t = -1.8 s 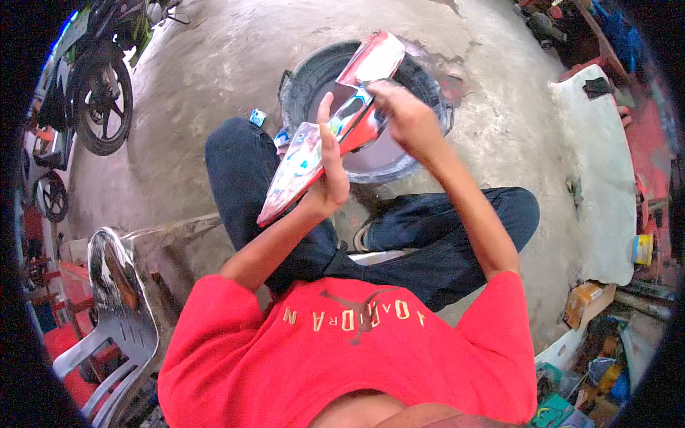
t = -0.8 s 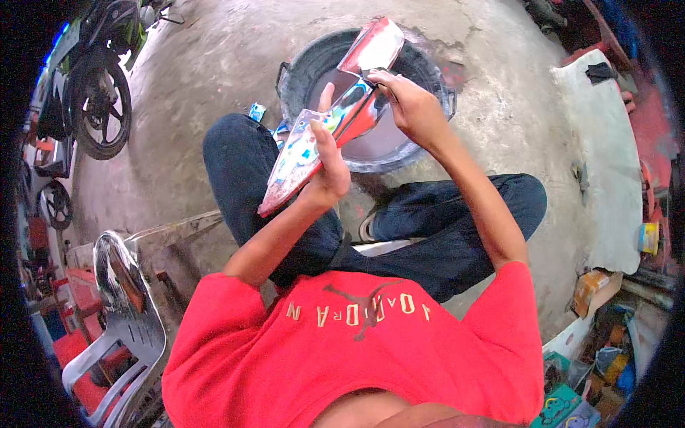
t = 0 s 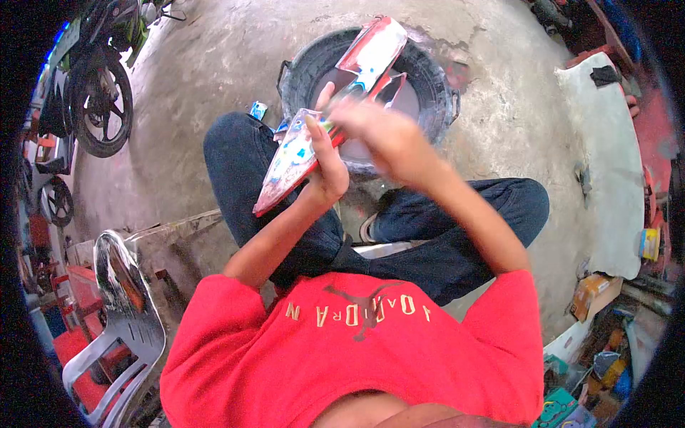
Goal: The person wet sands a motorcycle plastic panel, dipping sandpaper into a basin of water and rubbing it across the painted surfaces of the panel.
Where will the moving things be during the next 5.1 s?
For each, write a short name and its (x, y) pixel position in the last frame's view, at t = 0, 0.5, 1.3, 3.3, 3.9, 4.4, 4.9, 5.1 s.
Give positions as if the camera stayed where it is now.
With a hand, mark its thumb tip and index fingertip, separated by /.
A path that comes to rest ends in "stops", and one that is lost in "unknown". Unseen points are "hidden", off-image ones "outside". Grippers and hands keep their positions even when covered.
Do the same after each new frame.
red and white motorcycle panel: (340, 107) (344, 113) (344, 108) (353, 119) (349, 121) (346, 115) stops
dark gray sandpaper piece: (344, 98) (363, 87) (368, 84) (289, 180) (295, 154) (296, 144) (296, 139) (300, 122)
left hand: (305, 123)/(337, 85) (303, 121)/(336, 88) (297, 122)/(335, 87) (332, 116)/(356, 97) (371, 132)/(353, 95) (370, 125)/(352, 93) (367, 117)/(348, 91) (368, 124)/(352, 95)
right hand: (362, 137)/(341, 116) (386, 115)/(362, 92) (382, 112)/(368, 89) (328, 192)/(297, 170) (324, 196)/(294, 170) (329, 180)/(299, 152) (326, 180)/(295, 147) (332, 156)/(307, 123)

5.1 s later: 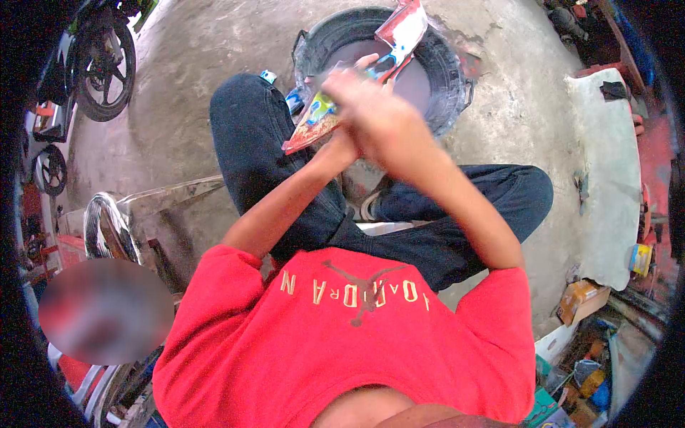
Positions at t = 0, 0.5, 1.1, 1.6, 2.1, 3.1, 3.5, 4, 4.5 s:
dark gray sandpaper piece: (327, 81) (314, 104) (352, 68) (294, 152) (354, 70) (330, 83) (351, 71) (298, 139) (350, 67)
right hand: (356, 120)/(335, 83) (342, 148)/(314, 110) (359, 109)/(340, 76) (333, 177)/(296, 148) (361, 116)/(342, 81) (350, 134)/(326, 96) (358, 121)/(340, 83) (339, 160)/(312, 127) (355, 115)/(338, 82)

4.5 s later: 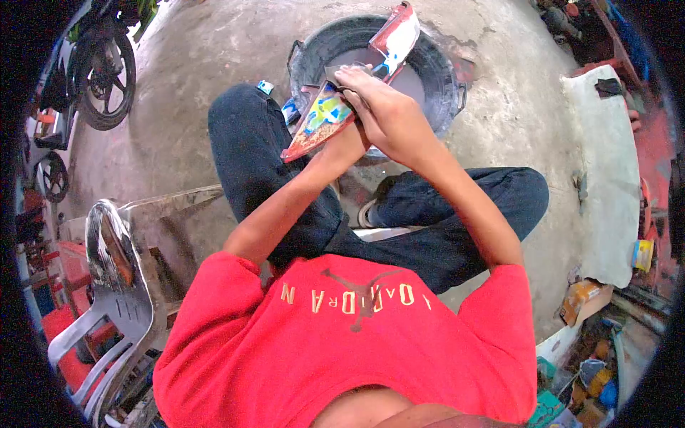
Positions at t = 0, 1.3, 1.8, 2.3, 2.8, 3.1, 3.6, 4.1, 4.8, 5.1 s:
dark gray sandpaper piece: (340, 75) (405, 122) (385, 123) (423, 80) (336, 78) (347, 70) (300, 115) (337, 70) (319, 108) (332, 87)
left hand: (381, 101)/(370, 68) (373, 74)/(363, 62) (377, 81)/(369, 64) (382, 92)/(383, 82) unknown
right hand: (347, 121)/(329, 90) (398, 111)/(403, 114) (379, 123)/(382, 123) (414, 70)/(422, 74) (350, 100)/(335, 76) (353, 107)/(337, 77) (342, 133)/(314, 102) (346, 106)/(325, 79) (347, 143)/(326, 106) (351, 131)/(332, 97)

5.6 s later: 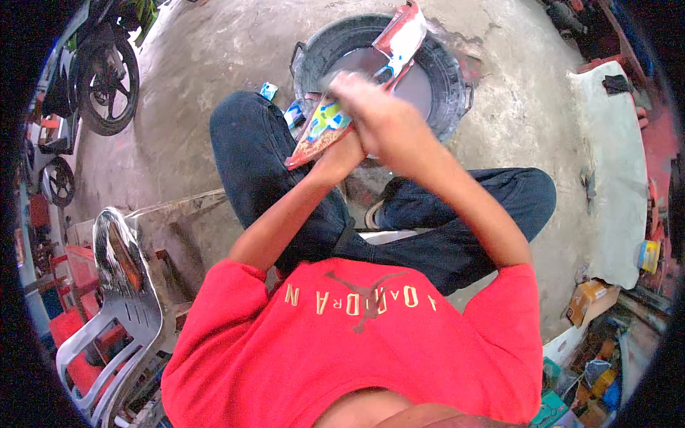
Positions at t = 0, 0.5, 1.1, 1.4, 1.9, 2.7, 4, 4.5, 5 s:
red and white motorcycle panel: hidden hidden hidden hidden hidden (342, 113) (334, 96) (328, 103) (323, 122)
dark gray sandpaper piece: (336, 82) (300, 129) (337, 91) (330, 96) (324, 106) (387, 61) (362, 65) (342, 77) (380, 43)
right hand: (351, 133)/(328, 100) (332, 163)/(305, 131) (339, 138)/(327, 108) (339, 141)/(326, 107) (336, 151)/(326, 116) (395, 85)/(385, 61) (373, 92)/(364, 71) (366, 95)/(355, 73) (384, 66)/(377, 50)

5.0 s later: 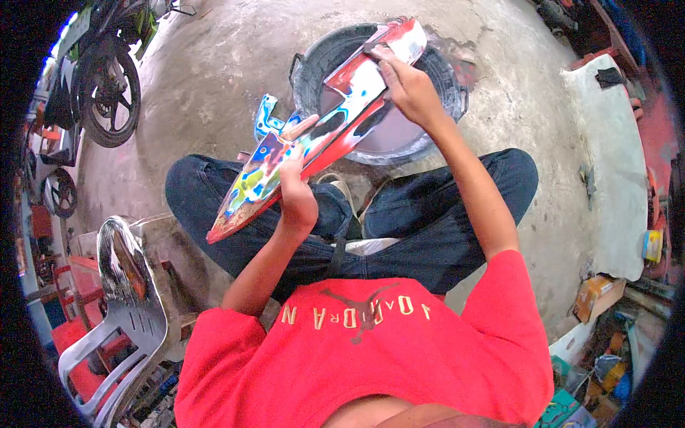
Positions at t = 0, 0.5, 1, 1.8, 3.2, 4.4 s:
red and white motorcycle panel: (323, 128) (313, 145) (314, 140) (333, 98) (338, 57) (339, 67)
dark gray sandpaper piece: (375, 50) (348, 79) (376, 56) (360, 75) (379, 37) (396, 38)
left hand: (302, 165)/(293, 146) (280, 174)/(287, 155) (266, 166)/(284, 141) (301, 105)/(320, 89) (304, 40)/(335, 41) (297, 57)/(334, 55)
right hand: (379, 72)/(372, 57) (363, 102)/(352, 80) (375, 83)/(368, 64) (362, 113)/(356, 85) (383, 64)/(375, 43) (394, 66)/(386, 48)

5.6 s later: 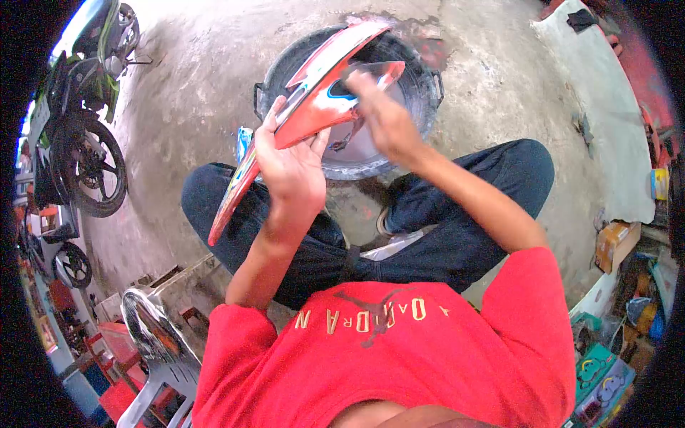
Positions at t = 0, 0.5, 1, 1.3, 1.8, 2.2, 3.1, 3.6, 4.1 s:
red and white motorcycle panel: (303, 107) (298, 108) (301, 105) (293, 109) (277, 107) (270, 110) (273, 109) (274, 105) (272, 115)
dark gray sandpaper piece: (348, 80) (360, 78) (381, 67) (400, 84) (372, 126) (359, 133) (293, 78) (317, 55) (282, 94)
left hand: (265, 114)/(286, 93) (265, 115)/(285, 93) (261, 114)/(280, 94) (260, 111)/(280, 92) (238, 97)/(269, 86) (240, 99)/(267, 89) (221, 110)/(275, 84) (224, 113)/(272, 89) (229, 114)/(271, 89)
right hand: (372, 101)/(362, 79) (373, 102)/(362, 78) (385, 97)/(376, 74) (394, 91)/(394, 89) (366, 126)/(372, 126) (355, 134)/(362, 134) (320, 105)/(303, 82) (328, 80)/(318, 59) (315, 105)/(295, 84)

